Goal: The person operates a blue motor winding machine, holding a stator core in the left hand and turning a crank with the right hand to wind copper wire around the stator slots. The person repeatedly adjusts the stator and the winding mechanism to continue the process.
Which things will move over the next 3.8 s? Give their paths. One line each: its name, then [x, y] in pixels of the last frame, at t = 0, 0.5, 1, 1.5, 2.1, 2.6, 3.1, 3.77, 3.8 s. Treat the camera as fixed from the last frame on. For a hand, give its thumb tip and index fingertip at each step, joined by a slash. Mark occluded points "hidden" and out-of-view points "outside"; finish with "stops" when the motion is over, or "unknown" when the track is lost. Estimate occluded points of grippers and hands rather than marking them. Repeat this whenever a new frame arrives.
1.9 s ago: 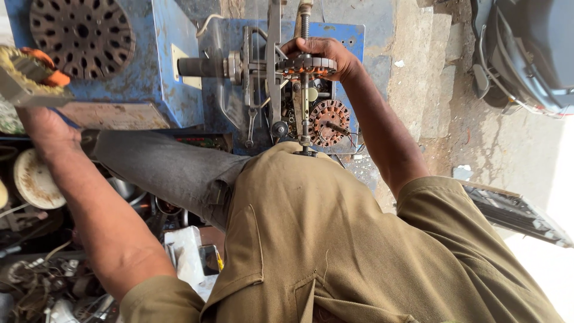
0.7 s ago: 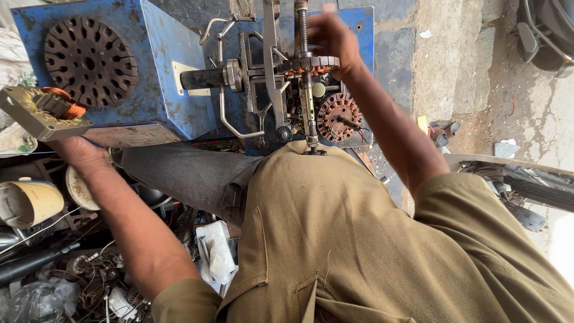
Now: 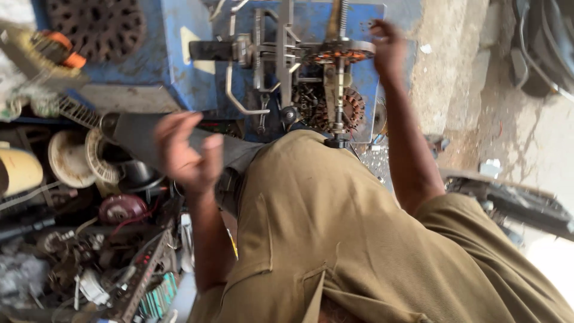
left hand: [210, 137]/[190, 121] [302, 27]/[311, 15] [311, 60]/[304, 64] [326, 31]/[314, 35] [328, 60]/[318, 64] [323, 71]/[311, 85] [327, 36]/[313, 37] [341, 32]/[328, 25] [341, 29]/[328, 24]
right hand: [359, 43]/[367, 15] [319, 55]/[321, 39] [323, 61]/[325, 37] [335, 66]/[343, 37] [341, 67]/[349, 25] [331, 61]/[347, 27] [334, 62]/[349, 27] [386, 52]/[358, 48] [386, 53]/[357, 52]

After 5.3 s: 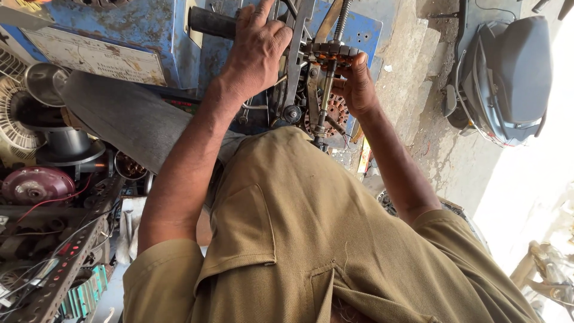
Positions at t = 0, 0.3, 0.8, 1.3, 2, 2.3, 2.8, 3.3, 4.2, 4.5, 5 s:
round copper-wound stator: [334, 53] [328, 50] [325, 46] [323, 51] stops
left hand: [277, 45]/[283, 36] [279, 46]/[282, 39] [277, 38]/[284, 31] [260, 109]/[258, 82] [270, 112]/[272, 94] [243, 80]/[231, 53] [199, 107]/[195, 98] [201, 110]/[201, 109] outside outside outside
right hand: [364, 61]/[336, 50] [357, 58]/[331, 49] [357, 56]/[329, 46] [322, 22]/[301, 32] [322, 26]/[299, 30] [322, 27]/[302, 30] [322, 28]/[303, 32] [322, 27]/[306, 32] [319, 24]/[300, 30] stops

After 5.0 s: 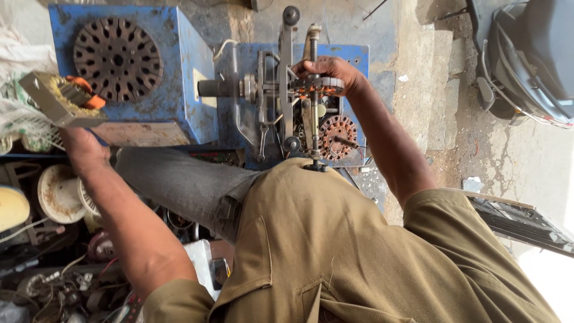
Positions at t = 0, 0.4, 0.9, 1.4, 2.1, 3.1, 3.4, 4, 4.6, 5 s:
left hand: [61, 108]/[66, 92] [62, 108]/[72, 90] [64, 106]/[75, 99] [61, 108]/[75, 90] [63, 111]/[73, 90] [62, 114]/[72, 93] [63, 114]/[71, 94] [63, 115]/[69, 94] [64, 115]/[68, 94] [63, 114]/[63, 97]
right hand: [307, 63]/[293, 74] [302, 62]/[289, 73] [310, 81]/[295, 71] [307, 60]/[294, 71] stops

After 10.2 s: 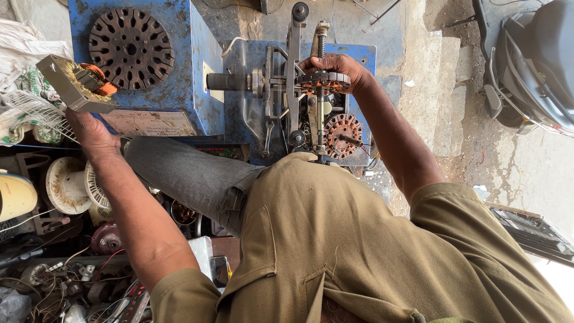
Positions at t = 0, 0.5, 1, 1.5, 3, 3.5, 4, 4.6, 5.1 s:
left hand: [75, 104]/[76, 89] [74, 104]/[77, 88] [74, 104]/[78, 87] [74, 105]/[78, 88] [75, 104]/[82, 87] [75, 104]/[82, 86] [74, 103]/[82, 87] [65, 92]/[72, 81] [243, 137]/[242, 133]
right hand: [313, 58]/[300, 67] [313, 58]/[301, 67] [313, 58]/[301, 67] [314, 58]/[301, 68] [314, 58]/[301, 68] [314, 57]/[301, 67] [313, 58]/[300, 68] [305, 104]/[339, 67] [354, 63]/[355, 51]

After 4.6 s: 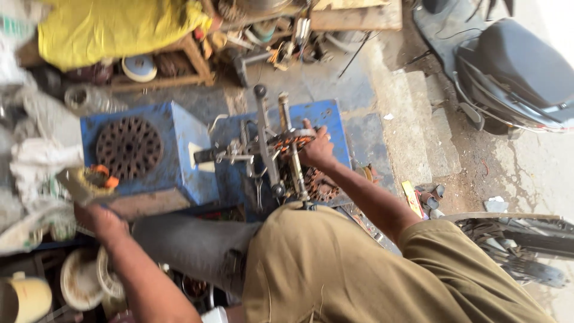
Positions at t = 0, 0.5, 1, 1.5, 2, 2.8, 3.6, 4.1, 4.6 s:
round copper-wound stator: [292, 141] [306, 141] [301, 144] [303, 147] [306, 141] [310, 140] [312, 139] [317, 139] [312, 137]
left hand: [79, 191]/[84, 181] [233, 199]/[231, 195] [282, 162]/[276, 138] [284, 153]/[278, 132] [293, 135]/[289, 137] [286, 143]/[283, 147] [307, 162]/[306, 167] [304, 159]/[302, 163] [259, 151]/[262, 142]
right hand: [289, 157]/[311, 120] [319, 116]/[319, 106] [282, 140]/[281, 136] [292, 151]/[282, 125] [296, 146]/[290, 124] [306, 145]/[298, 120] [315, 144]/[313, 113] [337, 131]/[322, 130] [327, 133]/[315, 132]

